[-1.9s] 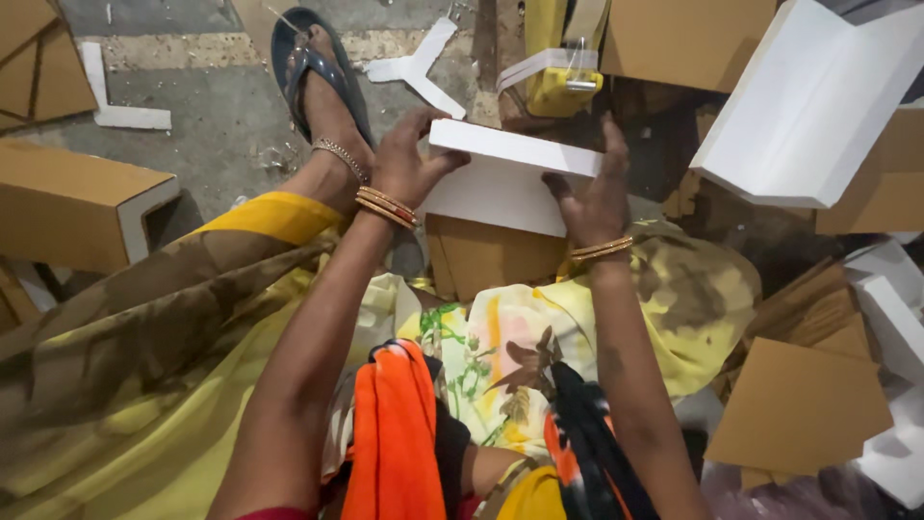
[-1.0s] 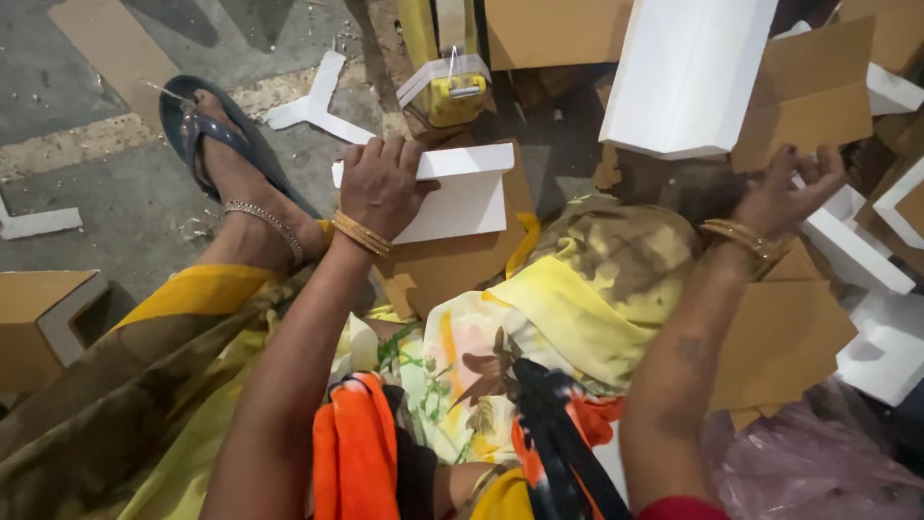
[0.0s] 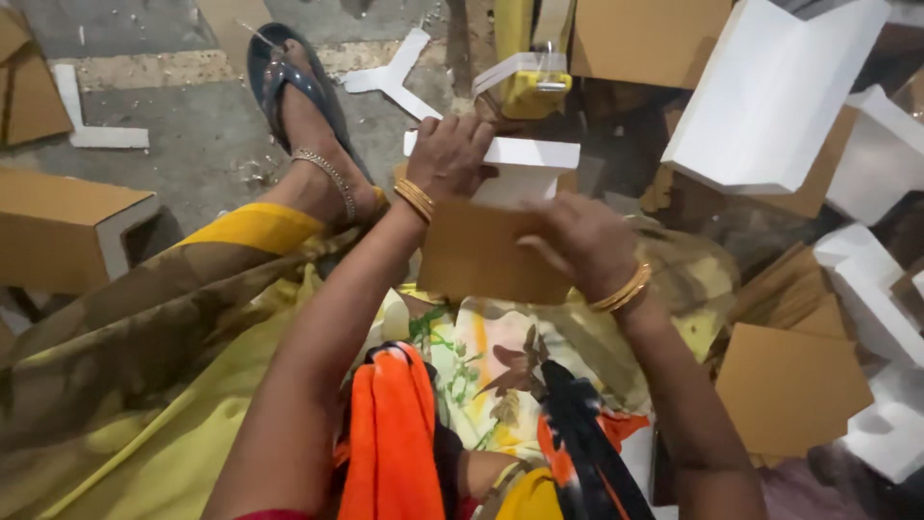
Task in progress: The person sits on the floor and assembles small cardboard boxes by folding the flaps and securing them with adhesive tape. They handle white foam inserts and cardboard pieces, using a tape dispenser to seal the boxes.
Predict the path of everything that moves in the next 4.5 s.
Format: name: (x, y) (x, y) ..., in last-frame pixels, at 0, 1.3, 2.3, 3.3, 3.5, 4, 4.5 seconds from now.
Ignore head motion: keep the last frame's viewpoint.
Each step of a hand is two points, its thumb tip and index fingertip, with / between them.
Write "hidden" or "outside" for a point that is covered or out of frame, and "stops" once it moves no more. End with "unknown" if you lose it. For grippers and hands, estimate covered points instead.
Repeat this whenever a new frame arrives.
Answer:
white L-shaped foam insert: (502, 165) (507, 158) (506, 151) (499, 153) (501, 145) (485, 145) (488, 140)
folded brown cardboard piece: (494, 253) (494, 199) (494, 195) (494, 200) (495, 190) (485, 185) (483, 186)
left hand: (495, 172)/(487, 132) (479, 161)/(491, 139) (467, 163)/(480, 115) (444, 181)/(422, 140) (440, 164)/(443, 124) (481, 144)/(488, 108) (480, 144)/(489, 103)
right hand: (531, 236)/(527, 196) (516, 228)/(513, 197) (549, 175)/(569, 125) (527, 175)/(556, 141) (547, 177)/(565, 138) (532, 177)/(541, 135) (558, 70)/(560, 72)

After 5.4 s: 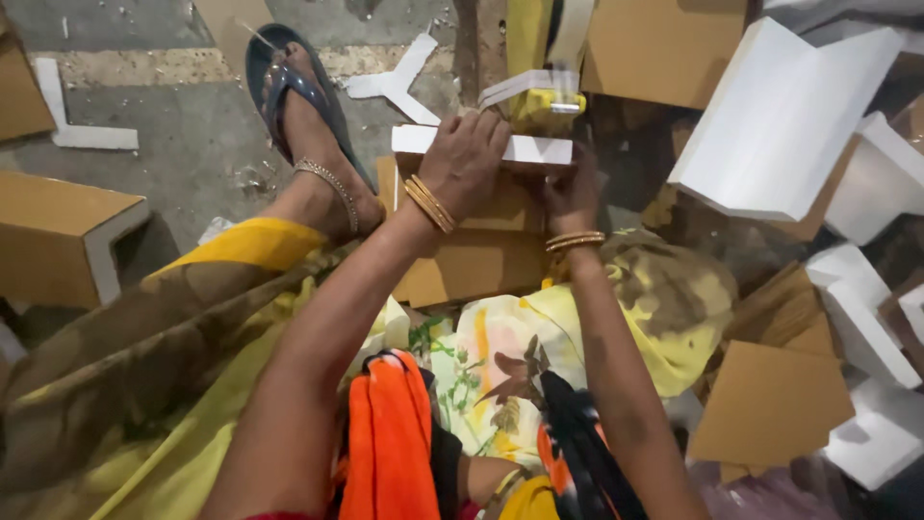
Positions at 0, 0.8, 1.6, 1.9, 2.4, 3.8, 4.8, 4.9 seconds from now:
white L-shaped foam insert: (498, 149) (503, 164) (509, 177) (538, 179) (532, 170) (574, 157) (578, 179) (575, 189)
folded brown cardboard piece: (494, 202) (502, 211) (501, 229) (529, 224) (528, 217) (547, 212) (541, 225) (536, 230)
left hand: (496, 157)/(504, 137) (500, 165)/(510, 141) (508, 180)/(525, 158) (476, 168)/(499, 148) (486, 168)/(503, 147) (523, 179)/(523, 127) (499, 189)/(522, 148) (493, 191)/(520, 152)
right hand: (548, 176)/(573, 140) (554, 148)/(578, 92) (553, 216)/(566, 172) (614, 217)/(607, 170) (557, 123)/(564, 122) (555, 176)/(588, 126) (535, 139)/(571, 75) (531, 142)/(571, 75)

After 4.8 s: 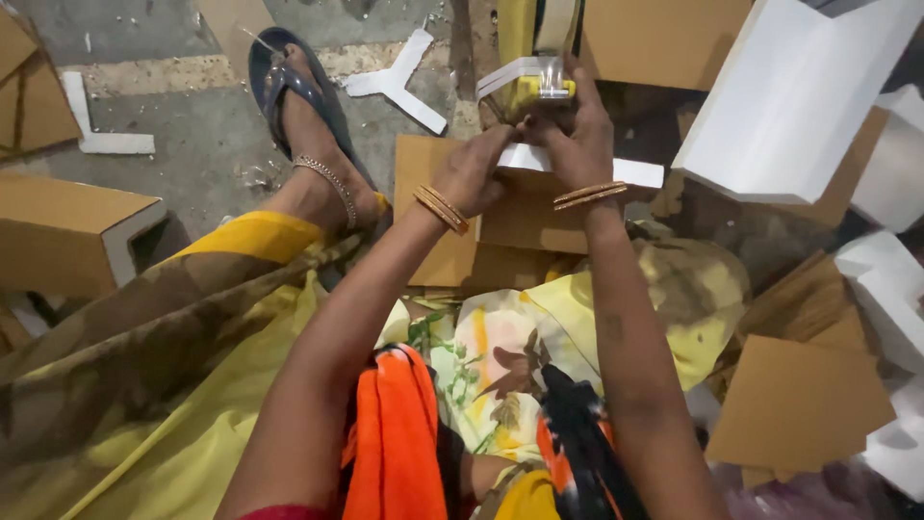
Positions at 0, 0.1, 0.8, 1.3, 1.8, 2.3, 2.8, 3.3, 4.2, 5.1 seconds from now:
white L-shaped foam insert: (577, 166) (574, 176) (569, 201) (562, 193) (564, 192) (567, 193) (521, 163) (500, 134) (503, 141) (501, 153)
folded brown cardboard piece: (541, 214) (537, 219) (542, 239) (549, 236) (544, 236) (533, 237) (539, 206) (507, 183) (504, 190) (499, 195)
left hand: (499, 179)/(520, 137) (493, 181)/(518, 141) (491, 212)/(511, 179) (498, 216)/(502, 166) (513, 209)/(516, 176) (493, 210)/(498, 163) (506, 179)/(514, 142) (488, 146)/(501, 107) (498, 153)/(500, 120) (488, 160)/(503, 134)
right hand: (533, 128)/(566, 62) (528, 131)/(566, 62) (525, 162)/(524, 145) (516, 165)/(510, 150) (512, 156)/(505, 139) (544, 214)/(529, 169) (567, 223)/(571, 202) (572, 167)/(571, 160) (546, 180)/(560, 164) (547, 144)/(591, 81)

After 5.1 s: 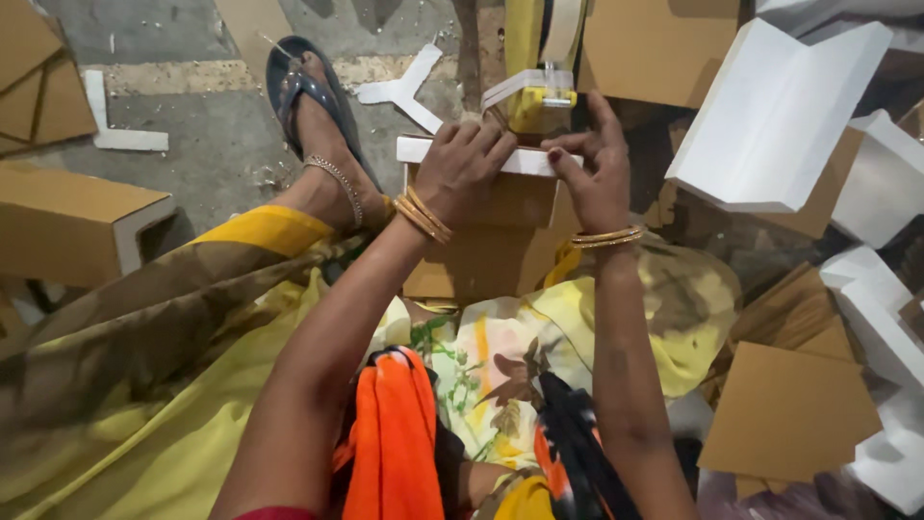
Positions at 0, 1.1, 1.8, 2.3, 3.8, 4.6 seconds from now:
white L-shaped foam insert: (505, 160) (505, 215) (509, 187) (512, 181) (565, 162) (574, 164)
folded brown cardboard piece: (502, 201) (500, 255) (502, 231) (503, 226) (550, 211) (538, 219)
left hand: (492, 166)/(507, 142) (505, 216)/(520, 201) (450, 181)/(464, 162) (449, 186)/(462, 158) (494, 168)/(496, 135) (508, 180)/(509, 126)
right hand: (550, 152)/(593, 93) (549, 182)/(566, 145) (561, 214)/(563, 189) (555, 211)/(563, 188) (515, 185)/(512, 182) (538, 145)/(572, 93)

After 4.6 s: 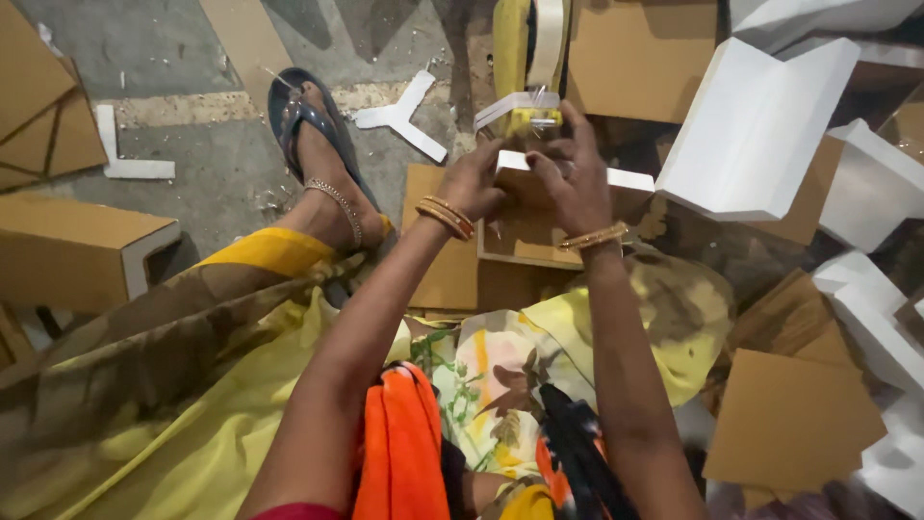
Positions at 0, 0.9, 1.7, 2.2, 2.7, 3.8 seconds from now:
white L-shaped foam insert: (570, 173) (570, 189) (555, 211) (548, 219) (546, 213) (567, 178)
folded brown cardboard piece: (537, 228) (534, 236) (525, 246) (523, 255) (526, 249) (566, 226)
left hand: (507, 192)/(506, 140) (495, 202)/(509, 158) (489, 219)/(501, 185) (472, 230)/(486, 191) (488, 229)/(484, 190) (469, 197)/(462, 165)
right hand: (535, 156)/(565, 105) (525, 142)/(565, 78) (517, 173)/(565, 120) (500, 183)/(503, 163) (499, 184)/(496, 167) (612, 217)/(614, 182)

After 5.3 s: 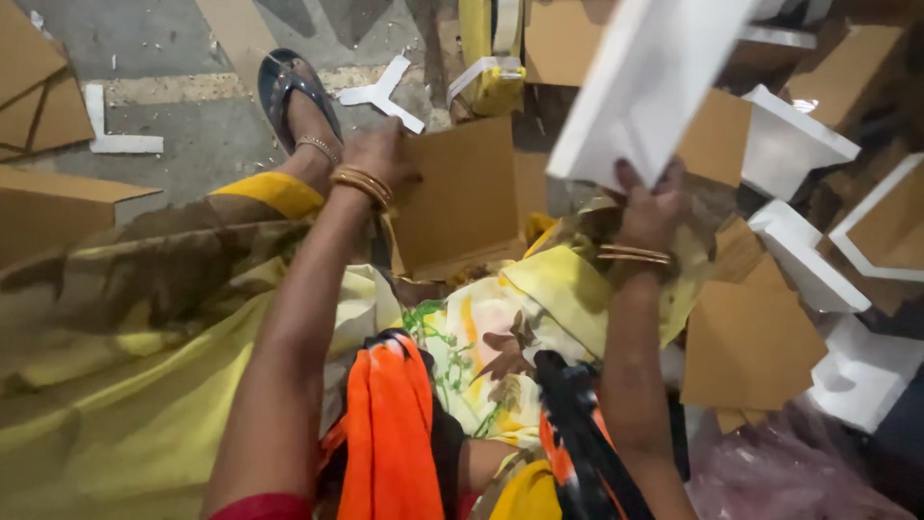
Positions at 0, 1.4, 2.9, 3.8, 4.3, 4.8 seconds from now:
white L-shaped foam insert: (650, 84) (622, 110) (484, 203) stops
brown cardboard sheet: (455, 195) (467, 112) (496, 121) (481, 99) (483, 85) (494, 28)
flat brown cardboard sheets: (528, 195) (528, 195) (542, 231) (540, 194) (514, 198) (512, 200)
left hand: (417, 175)/(397, 135) (423, 98)/(397, 65) (441, 111)/(425, 70) (428, 95)/(408, 54) (427, 86)/(412, 51) (415, 29)/(416, 20)
right hand: (621, 160)/(653, 138) (652, 120)/(684, 95) (558, 222)/(553, 199) (550, 231)/(586, 222) (508, 210)/(520, 202) (518, 217)/(557, 199)

